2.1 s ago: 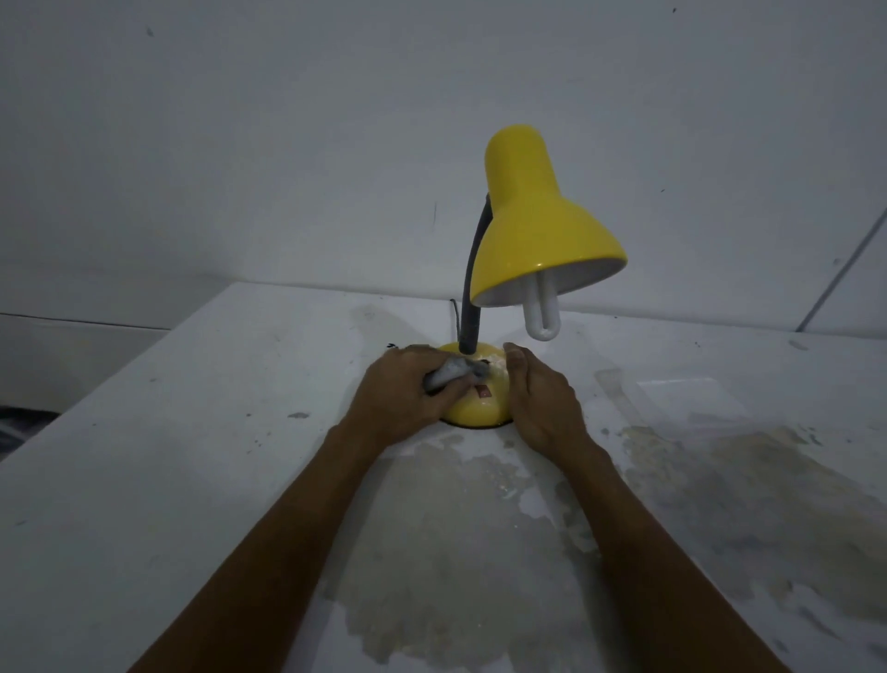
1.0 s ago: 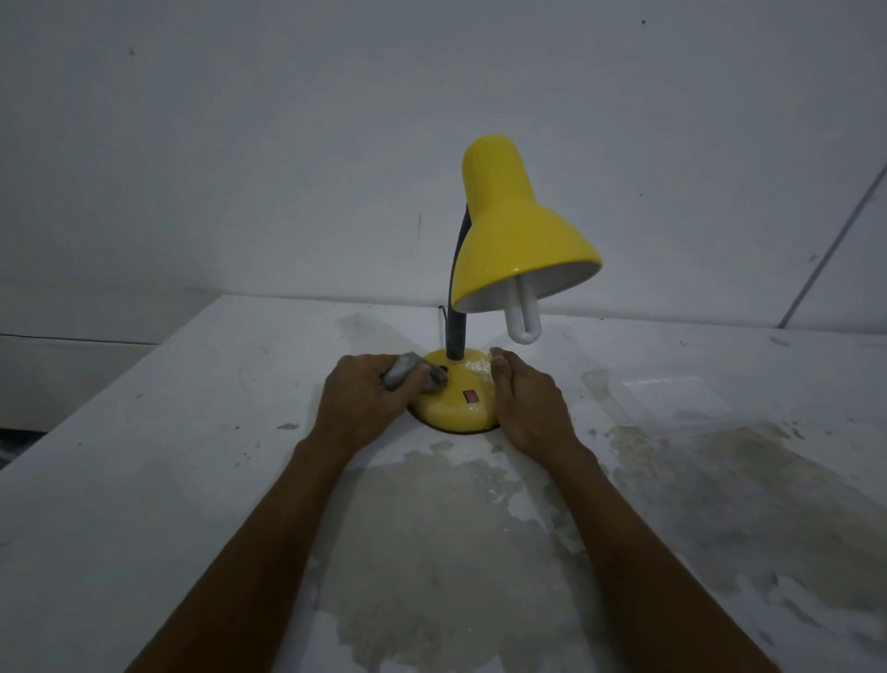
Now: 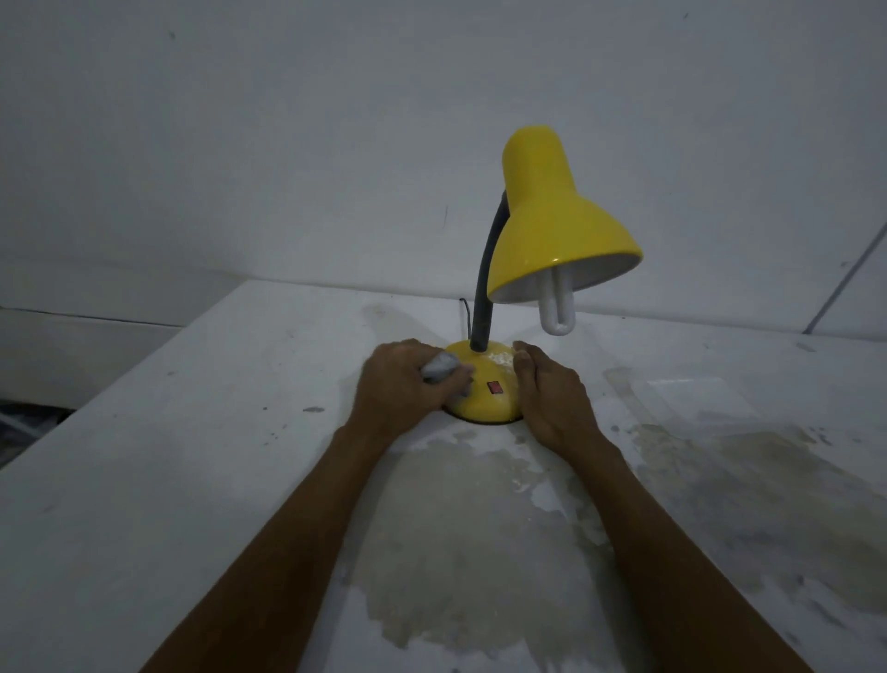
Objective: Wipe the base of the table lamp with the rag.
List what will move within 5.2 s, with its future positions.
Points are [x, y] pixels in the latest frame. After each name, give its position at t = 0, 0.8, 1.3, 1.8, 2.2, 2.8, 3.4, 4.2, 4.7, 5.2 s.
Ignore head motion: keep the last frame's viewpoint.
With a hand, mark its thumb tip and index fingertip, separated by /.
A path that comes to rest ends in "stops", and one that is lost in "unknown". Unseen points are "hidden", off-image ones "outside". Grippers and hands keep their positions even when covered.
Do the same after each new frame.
gray and yellow rag: [443, 370] [429, 371] [465, 366] [595, 359] [532, 339] [515, 333] [528, 361] [510, 362] [500, 356] [526, 344]
left hand: [467, 364]/[460, 380] [431, 290]/[428, 338] [460, 275]/[436, 335] [504, 402]/[460, 307] [506, 417]/[465, 310] [506, 415]/[462, 311] stops
right hand: [524, 351]/[518, 343] [499, 328]/[486, 344] [479, 316]/[456, 324] [579, 318]/[582, 323] [535, 335]/[542, 343] [496, 333]/[499, 332] [529, 349]/[527, 360] [504, 346]/[504, 354] [500, 362]/[487, 338] [517, 347]/[519, 337]

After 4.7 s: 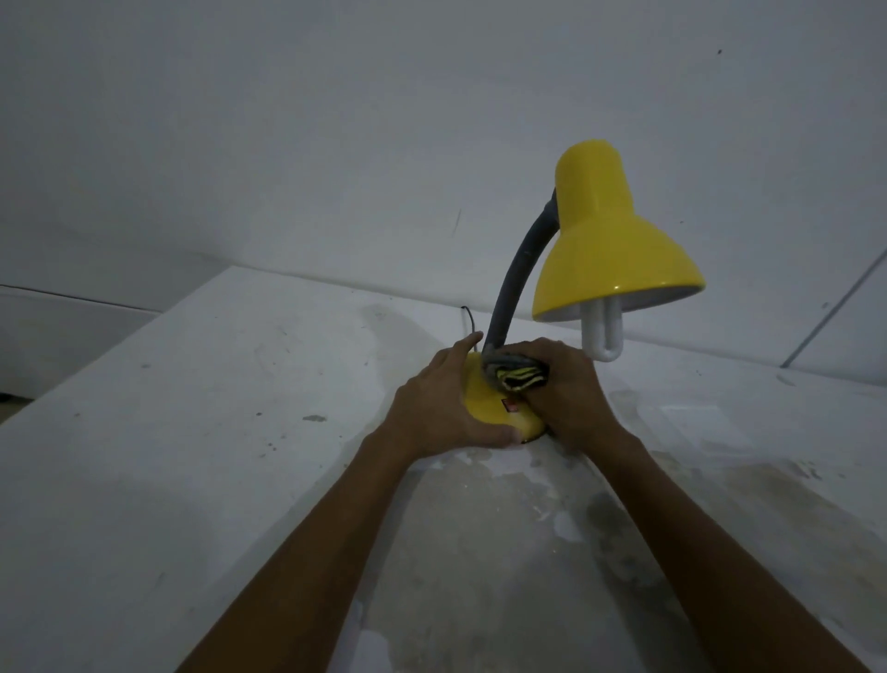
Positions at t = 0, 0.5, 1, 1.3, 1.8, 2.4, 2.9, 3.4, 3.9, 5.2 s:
gray and yellow rag: [514, 372] [541, 361] [552, 408] [537, 401] [562, 400] [521, 403] [531, 408] [575, 424] [557, 458] [527, 368]
left hand: [521, 438]/[480, 330] [523, 437]/[480, 330] [523, 437]/[489, 338] [510, 436]/[505, 348] [516, 442]/[496, 339] [512, 443]/[499, 339] [514, 440]/[496, 338] [496, 384]/[485, 338] [512, 420]/[486, 341] [512, 422]/[486, 337]
right hand: [514, 378]/[502, 353] [531, 365]/[533, 354] [528, 422]/[534, 396] [544, 414]/[527, 396] [579, 421]/[547, 377] [539, 424]/[507, 378] [548, 427]/[514, 383] [567, 417]/[550, 393] [568, 448]/[524, 428] [527, 376]/[519, 371]

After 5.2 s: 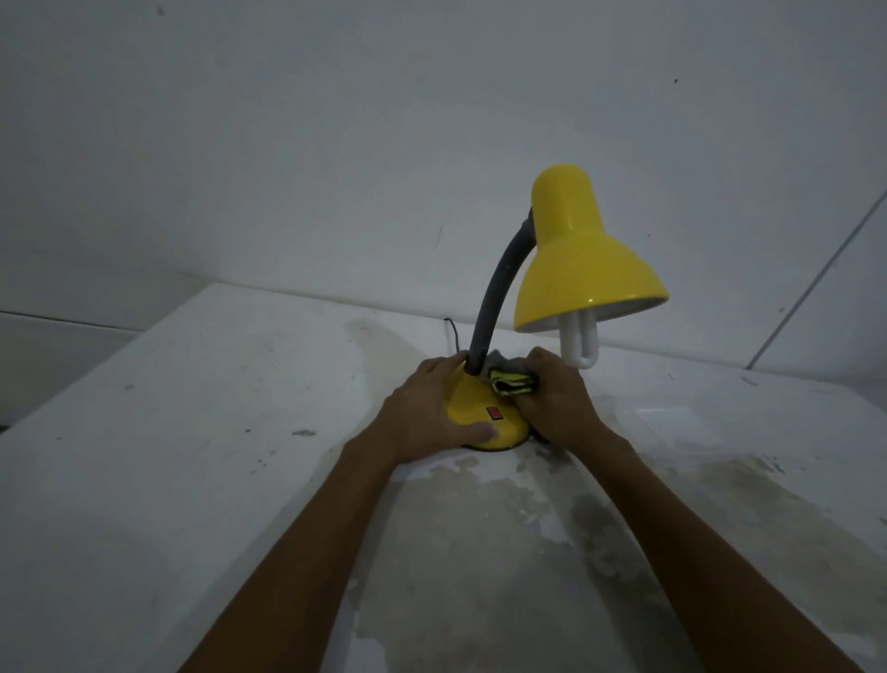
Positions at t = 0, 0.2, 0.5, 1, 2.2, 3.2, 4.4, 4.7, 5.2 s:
gray and yellow rag: [510, 376] [489, 404] [505, 396] [518, 387] [519, 380] [484, 390] [458, 428] [444, 409] [455, 386]
left hand: [497, 429]/[470, 348] [502, 437]/[481, 355] [500, 437]/[472, 349] [499, 435]/[463, 339] [500, 436]/[470, 344] [494, 442]/[463, 339] [435, 307]/[438, 329] [457, 366]/[453, 340] [451, 308]/[446, 318]
right hand: [510, 384]/[503, 380] [476, 415]/[465, 388] [516, 414]/[493, 386] [483, 388]/[474, 392] [511, 381]/[506, 364] [467, 395]/[455, 372] [473, 343]/[455, 386] [498, 345]/[451, 358] [516, 327]/[457, 329]

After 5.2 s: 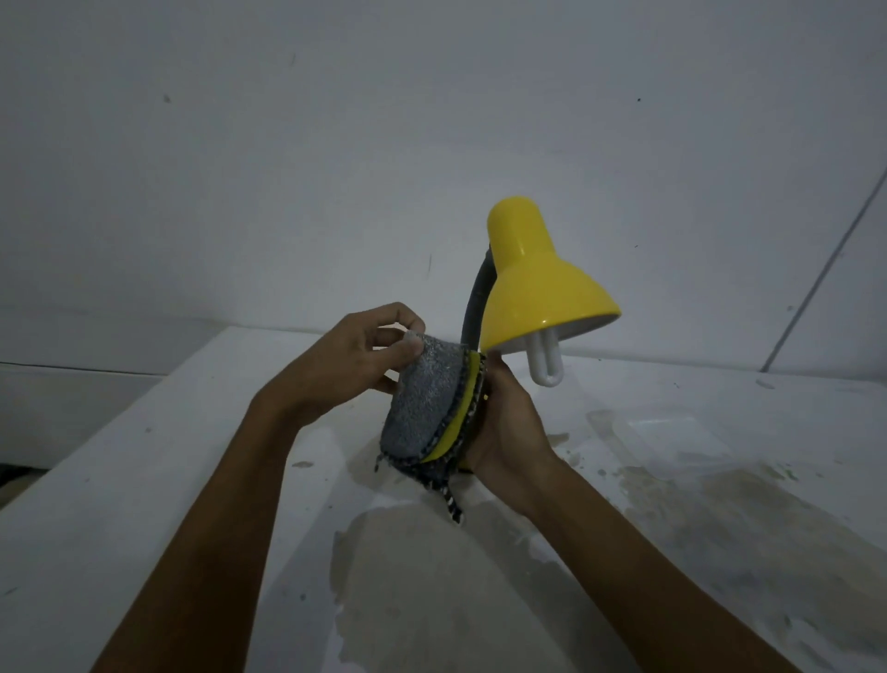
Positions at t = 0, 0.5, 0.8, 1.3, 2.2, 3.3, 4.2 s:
gray and yellow rag: [434, 412] [420, 431] [426, 437] [383, 386] [448, 422] [428, 432] [454, 458]
left hand: [421, 339]/[419, 348] [428, 364]/[418, 352] [462, 396]/[433, 382] [382, 341]/[384, 358] [461, 435]/[476, 420] [415, 450]/[452, 392] [438, 483]/[476, 417]
right hand: [490, 351]/[436, 356] [440, 391]/[437, 377] [461, 388]/[440, 388] [484, 372]/[458, 376] [488, 424]/[483, 407] [491, 421]/[482, 396] [473, 438]/[479, 401]

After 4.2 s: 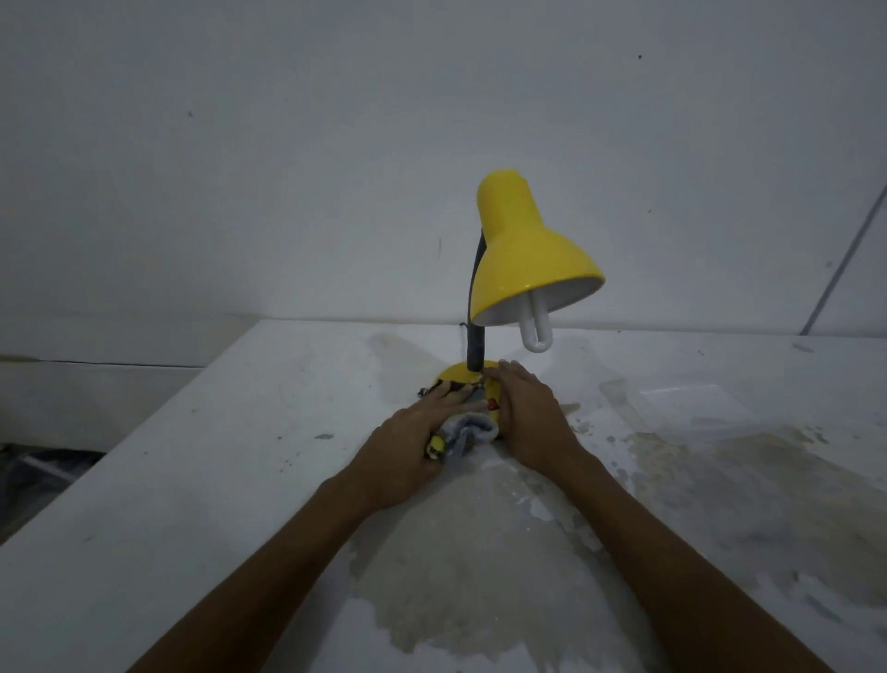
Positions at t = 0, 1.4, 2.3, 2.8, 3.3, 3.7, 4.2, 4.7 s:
gray and yellow rag: [460, 427] [432, 371] [475, 310] [468, 304] [464, 339] [472, 356] [485, 361] [520, 355]
left hand: [447, 451]/[480, 388] [419, 340]/[421, 360] [459, 288]/[464, 287] [454, 312]/[463, 300] [481, 412]/[450, 328] stops
right hand: [482, 409]/[489, 375] [516, 385]/[495, 377] [511, 322]/[508, 321] [455, 292]/[454, 292] [454, 323]/[463, 329] [463, 345]/[488, 339] [482, 349]/[488, 344] [540, 338]/[552, 352]

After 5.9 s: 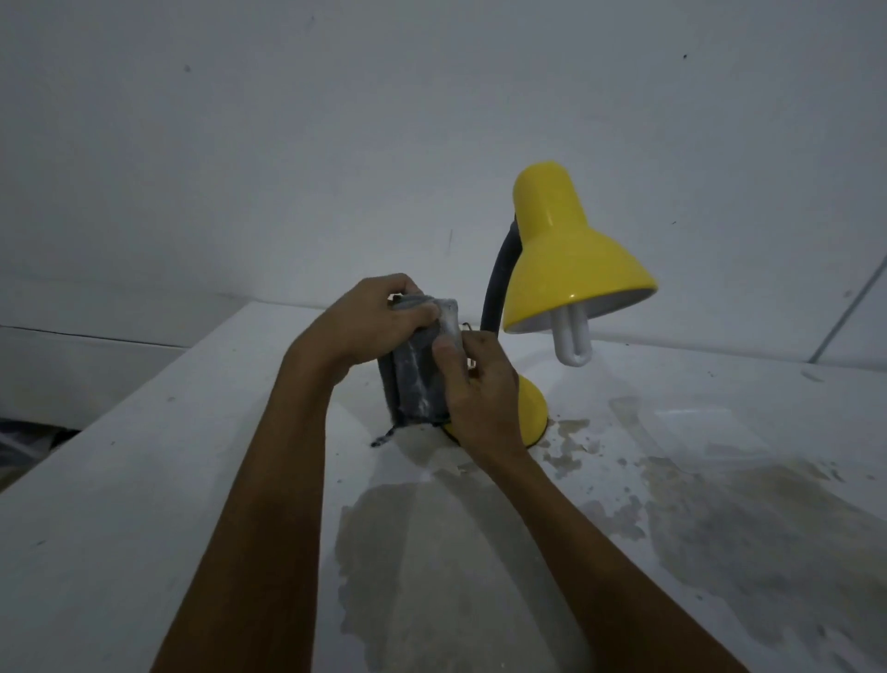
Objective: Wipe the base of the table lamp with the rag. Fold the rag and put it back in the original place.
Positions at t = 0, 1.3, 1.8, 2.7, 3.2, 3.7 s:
gray and yellow rag: [419, 364] [385, 344] [410, 281] [431, 231] [819, 474] [770, 394]
left hand: [436, 304]/[427, 314] [406, 291]/[400, 281] [422, 199]/[423, 195] [319, 72]/[346, 167] [776, 339]/[765, 394] [714, 322]/[686, 336]
right hand: [440, 338]/[440, 354] [420, 346]/[422, 337] [395, 266]/[398, 254] [555, 169]/[512, 188] outside/[884, 406] [859, 354]/[840, 363]

